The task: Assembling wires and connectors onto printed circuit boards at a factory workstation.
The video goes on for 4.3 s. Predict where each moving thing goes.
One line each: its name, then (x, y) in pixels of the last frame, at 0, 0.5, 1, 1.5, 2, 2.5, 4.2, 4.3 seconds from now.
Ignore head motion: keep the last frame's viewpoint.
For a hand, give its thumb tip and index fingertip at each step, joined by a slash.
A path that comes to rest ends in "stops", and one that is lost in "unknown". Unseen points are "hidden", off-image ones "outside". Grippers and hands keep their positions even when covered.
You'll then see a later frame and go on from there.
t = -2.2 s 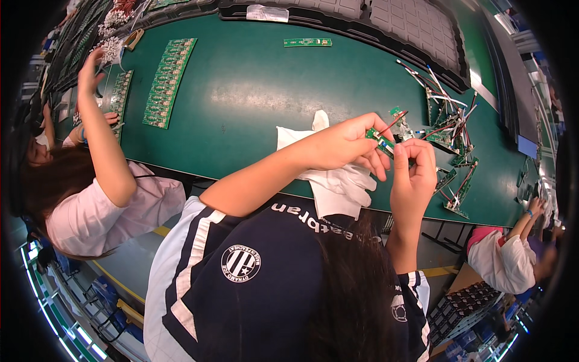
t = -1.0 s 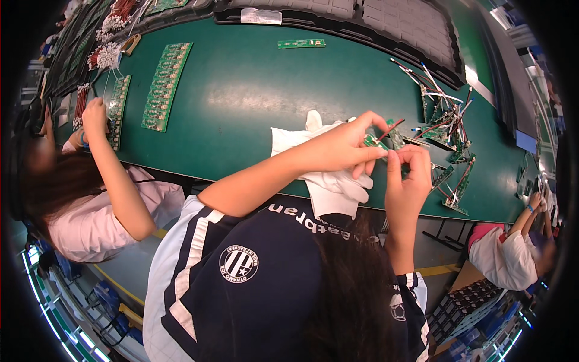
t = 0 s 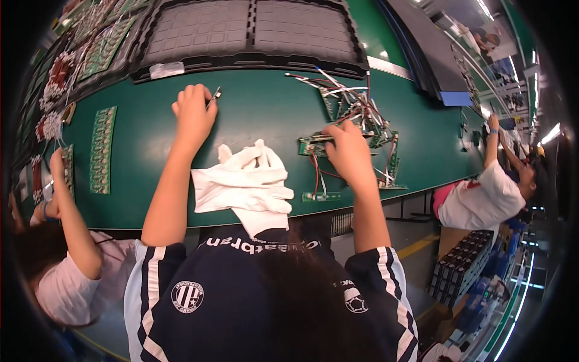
narrow green circuit board: (213, 99) (213, 98) (221, 101) (238, 125) (241, 113) (237, 121) (242, 139) (243, 139)
green circuit board with red wire and ribbon cable: hidden hidden (350, 125) (298, 150) (281, 160) (277, 163) (282, 164) (282, 164)
left hand: (212, 101)/(207, 97) (218, 100)/(208, 98) (229, 103)/(227, 93) (250, 117)/(265, 109) (252, 124)/(259, 102) (254, 123)/(265, 111) (259, 126)/(268, 132) (258, 124)/(268, 131)
right hand: (333, 143)/(329, 133) (375, 109)/(377, 106) (387, 82)/(385, 84) (310, 102)/(306, 100) (271, 114)/(268, 121) (273, 109)/(267, 121) (271, 121)/(275, 124) (272, 120)/(275, 122)

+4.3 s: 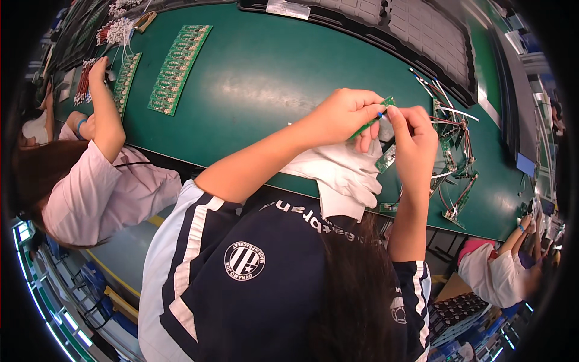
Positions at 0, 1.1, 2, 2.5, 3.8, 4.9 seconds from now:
narrow green circuit board: (372, 119) (378, 135) (389, 129) (389, 130) (382, 129) (390, 135)
green circuit board with red wire and ribbon cable: (387, 158) hidden (409, 112) (406, 113) (401, 116) (410, 122)
left hand: (381, 108)/(385, 119) (377, 122)/(376, 121) (380, 126)/(383, 120) (381, 128)/(384, 121) (381, 128)/(377, 121) (388, 135)/(388, 126)
right hand: (396, 111)/(396, 114) (397, 149)/(397, 143) (406, 137)/(410, 140) (405, 137)/(407, 140) (390, 136)/(396, 139) (395, 142)/(401, 143)

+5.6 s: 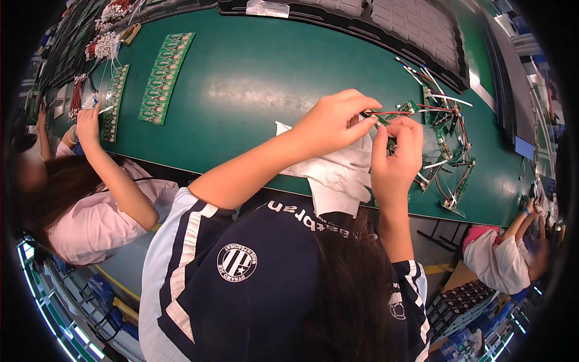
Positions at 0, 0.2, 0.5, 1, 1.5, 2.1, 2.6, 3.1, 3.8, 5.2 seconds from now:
narrow green circuit board: (382, 123) (381, 124) (376, 122) (378, 121) (371, 124) (411, 139) (411, 139) hidden hidden hidden
green circuit board with red wire and ribbon cable: (404, 110) (396, 108) (389, 107) (393, 109) (390, 108) (412, 157) (408, 153) (399, 155) hidden hidden
wired pair of green circuit boards: (460, 187) (460, 187) (460, 187) (460, 187) (460, 187) (457, 189) (448, 184) (438, 180) (403, 174) hidden
wired pair of green circuit boards: (389, 201) (389, 201) (389, 201) (389, 201) (389, 201) (389, 201) (389, 201) (389, 201) (370, 200) hidden
left hand: (369, 119)/(376, 108) (366, 122)/(373, 110) (357, 117)/(363, 106) (367, 119)/(376, 117) (367, 123)/(370, 119) (372, 153)/(395, 146) (374, 177)/(387, 172) (379, 161)/(395, 154) (375, 162)/(391, 140) (338, 116)/(339, 98)
right hand: (381, 130)/(388, 131) (378, 128)/(385, 129) (376, 126)/(382, 127) (382, 127)/(388, 130) (373, 129)/(379, 128) (463, 194)/(463, 199) (433, 192)/(458, 175) (430, 194)/(450, 172) (373, 185)/(414, 153) (474, 192)/(477, 188)

